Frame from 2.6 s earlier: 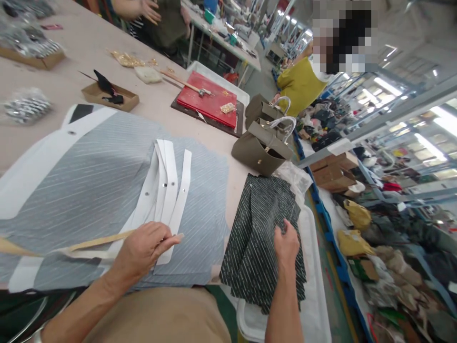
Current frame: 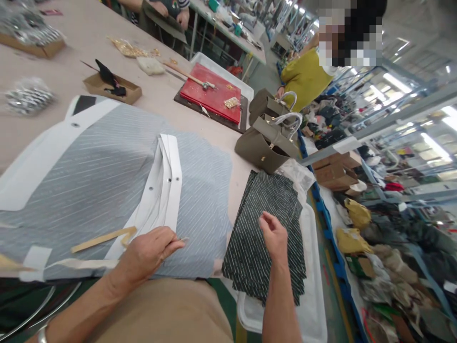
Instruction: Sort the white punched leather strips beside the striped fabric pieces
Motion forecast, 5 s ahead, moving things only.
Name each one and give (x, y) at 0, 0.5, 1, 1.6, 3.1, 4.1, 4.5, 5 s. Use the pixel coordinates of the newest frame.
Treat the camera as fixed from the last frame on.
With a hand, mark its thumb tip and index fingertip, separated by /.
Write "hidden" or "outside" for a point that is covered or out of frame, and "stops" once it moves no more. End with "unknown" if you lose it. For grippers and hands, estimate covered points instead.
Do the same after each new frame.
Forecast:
tan double-sided tape strip: (82, 263) (54, 268) (40, 245) (34, 240) (83, 246) (38, 249) (30, 252) (27, 254)
left hand: (183, 244)/(172, 249) (175, 239)/(175, 238) (165, 220)/(167, 226) (161, 222)/(165, 230) (190, 234)/(179, 240) (167, 222)/(165, 230) (164, 225)/(164, 233) (164, 226)/(165, 234)
right hand: (262, 221)/(262, 214) (182, 241)/(176, 242) (179, 178)/(179, 182) (178, 175)/(186, 174) (265, 219)/(263, 213) (182, 181)/(182, 185) (175, 175)/(177, 175) (167, 188)/(179, 174)

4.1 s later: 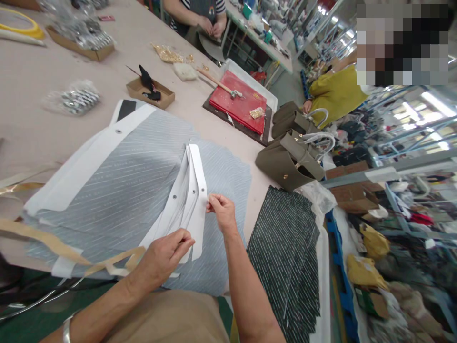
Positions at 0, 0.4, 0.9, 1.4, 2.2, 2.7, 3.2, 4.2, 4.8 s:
tan double-sided tape strip: (79, 260) (69, 257) (66, 260) (74, 268) (105, 260) (72, 257) (58, 263) (66, 271) (92, 275)
striped fabric piece with white strip: (218, 217) (218, 217) (218, 219) (235, 205) (285, 262) (285, 262) (285, 262) (285, 262) hidden
striped fabric piece with white strip: hidden hidden hidden (221, 215) (221, 215) (221, 215) (221, 215) (240, 217) (284, 261)
left hand: (192, 241)/(188, 248) (186, 240)/(186, 248) (187, 242)/(186, 250) (192, 246)/(185, 254) (211, 280)/(191, 277) (186, 251)/(184, 257) (183, 242)/(185, 247) (187, 259)/(185, 266) (202, 276)/(186, 278)
right hand: (209, 197)/(207, 199) (201, 187)/(201, 186) (191, 200)/(203, 185) (242, 204)/(236, 199) (210, 274)/(205, 266) (198, 235)/(195, 238) (202, 188)/(202, 191) (250, 211)/(244, 211) (229, 267)/(227, 254)

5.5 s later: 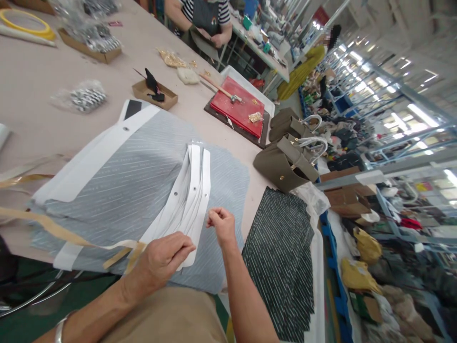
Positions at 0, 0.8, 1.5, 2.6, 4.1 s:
tan double-sided tape strip: (79, 241) (76, 239) (83, 258) (92, 256) (107, 252)
striped fabric piece with white strip: (223, 212) (221, 217) (223, 221) (226, 222) (228, 222)
left hand: (192, 244)/(191, 251) (188, 238)/(187, 245) (192, 243)/(189, 248) (192, 253)/(192, 258) (203, 258)/(190, 262)
right hand: (208, 211)/(207, 214) (200, 202)/(210, 194) (235, 214)/(235, 204) (206, 217)/(216, 194) (210, 262)/(202, 257)

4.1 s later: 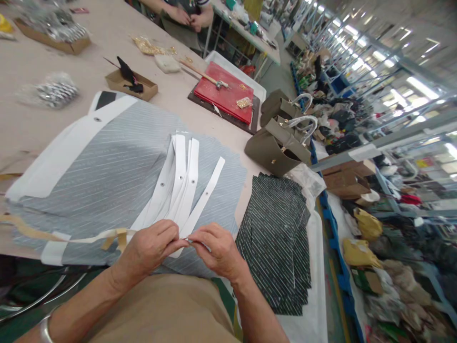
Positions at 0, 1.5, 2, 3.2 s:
tan double-sided tape strip: (75, 240) (63, 246) (67, 251) (115, 249)
striped fabric piece with white strip: (218, 205) (218, 205) (211, 212) (221, 214)
left hand: (186, 242)/(174, 247) (171, 225)/(173, 230) (173, 225)/(172, 232) (177, 227)/(175, 227)
right hand: (192, 245)/(184, 241) (204, 192)/(205, 193) (199, 202)/(209, 188) (192, 217)/(208, 194)

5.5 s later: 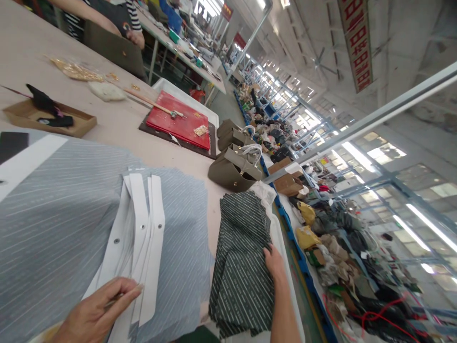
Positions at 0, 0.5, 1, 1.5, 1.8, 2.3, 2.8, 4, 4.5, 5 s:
striped fabric piece with white strip: (244, 281) (245, 263) (245, 263) (245, 263) (245, 263) (245, 263) (245, 263) hidden hidden hidden
striped fabric piece with white strip: (179, 250) (179, 250) (179, 250) (179, 250) (179, 250) (175, 250) (184, 259) (246, 262) stops
right hand: (264, 247)/(266, 243) (142, 306)/(132, 298) (138, 291)/(128, 296) (162, 224)/(163, 226) (156, 225)/(163, 221) (151, 258)/(162, 230) (153, 260)/(164, 227) (158, 307)/(147, 293) (145, 291)/(131, 284) (138, 290)/(130, 273)

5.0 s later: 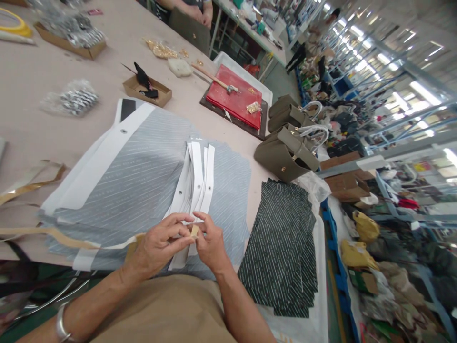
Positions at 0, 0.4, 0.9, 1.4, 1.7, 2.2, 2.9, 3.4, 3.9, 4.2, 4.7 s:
tan double-sided tape strip: (82, 244) (80, 242) (78, 265) (84, 248) (88, 246) (89, 246) (85, 251) (95, 260) (107, 253) (110, 252) (98, 247)
striped fabric piece with white strip: (226, 210) (226, 210) (226, 210) (226, 210) (226, 210) (226, 210) (225, 214) (227, 211) (281, 251) (283, 248) (283, 248)
left hand: (192, 236)/(192, 241) (193, 237)/(185, 244) (192, 237)/(192, 234) (195, 233)/(196, 241) (192, 229)/(193, 235) (191, 229)/(192, 235) (191, 244)/(198, 242) (201, 239)/(204, 224) (205, 242)/(204, 235) (207, 243)/(202, 245) (194, 227)/(193, 232)
right hand: (195, 230)/(190, 215) (203, 230)/(195, 222) (197, 238)/(191, 240) (211, 201)/(209, 203) (212, 185)/(211, 189) (210, 186)/(217, 184) (203, 202)/(212, 187) (226, 200)/(223, 196) (286, 230)/(288, 223) (215, 243)/(209, 237) (202, 223)/(199, 226)

